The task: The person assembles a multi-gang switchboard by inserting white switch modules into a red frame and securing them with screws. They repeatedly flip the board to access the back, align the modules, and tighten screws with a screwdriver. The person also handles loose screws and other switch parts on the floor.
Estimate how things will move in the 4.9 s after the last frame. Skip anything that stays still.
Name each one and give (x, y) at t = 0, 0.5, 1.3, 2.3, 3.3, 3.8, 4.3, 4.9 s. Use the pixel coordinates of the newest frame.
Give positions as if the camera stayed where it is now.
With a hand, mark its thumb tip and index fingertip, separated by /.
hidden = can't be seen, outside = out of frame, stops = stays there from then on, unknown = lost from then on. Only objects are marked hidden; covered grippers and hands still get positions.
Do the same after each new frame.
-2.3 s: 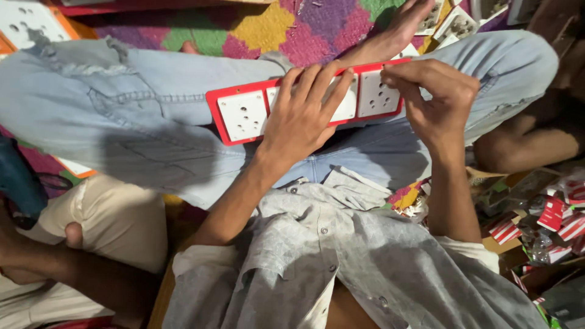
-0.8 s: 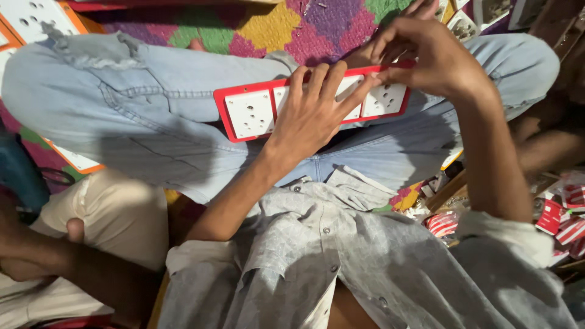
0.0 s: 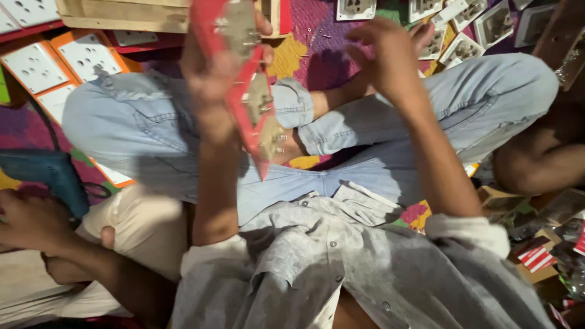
red switchboard with white modules: (242, 78) (258, 85) (293, 80) (302, 81) (326, 83) (344, 106) stops
left hand: (243, 69)/(236, 9) (217, 81)/(275, 49) (259, 80)/(314, 65) (267, 78)/(318, 67) (306, 71)/(334, 67) (328, 91)/(356, 92) (322, 91)/(352, 90) (322, 91)/(355, 91)
right hand: (351, 48)/(353, 35) (327, 37)/(328, 33) (323, 48)/(329, 33) (320, 40)/(336, 30) (340, 56)/(342, 41) (362, 83)/(368, 67) (358, 83)/(361, 67) (370, 78)/(367, 67)

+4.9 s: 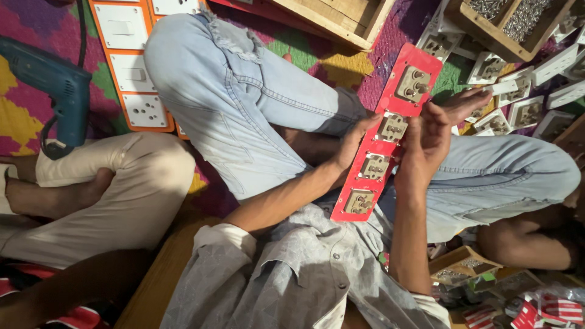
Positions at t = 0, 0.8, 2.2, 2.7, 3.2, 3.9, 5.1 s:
red switchboard with white modules: (388, 135) (434, 196) (371, 118) (400, 131) (351, 132) (330, 132) (343, 131)
long empty wooden box: (324, 13) outside outside stops
left hand: (377, 115)/(406, 127) (421, 208)/(457, 174) (336, 104)/(397, 114) (407, 165)/(397, 92) (366, 113)/(365, 95) (338, 108)/(331, 88) (355, 109)/(347, 90)
right hand: (431, 121)/(428, 110) (337, 41)/outside (462, 82)/(457, 71) (436, 148)/(448, 106) (371, 129)/(381, 107) (391, 82)/(390, 78) (390, 82)/(399, 85)

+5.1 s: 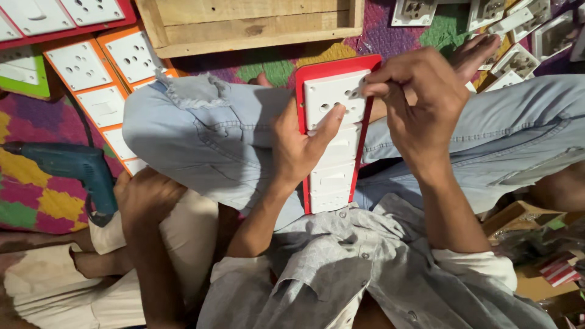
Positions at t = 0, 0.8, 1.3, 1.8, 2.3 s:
red switchboard with white modules: (335, 137) (336, 138) (328, 135) (331, 148) (309, 144)
left hand: (341, 112)/(327, 93) (342, 110)/(330, 93) (348, 112)/(284, 60) (353, 118)/(330, 81) (291, 90)/(308, 52)
right hand: (367, 76)/(377, 77) (358, 71)/(389, 58) (339, 148)/(340, 116) (345, 191)/(349, 137) (357, 43)/(357, 35)

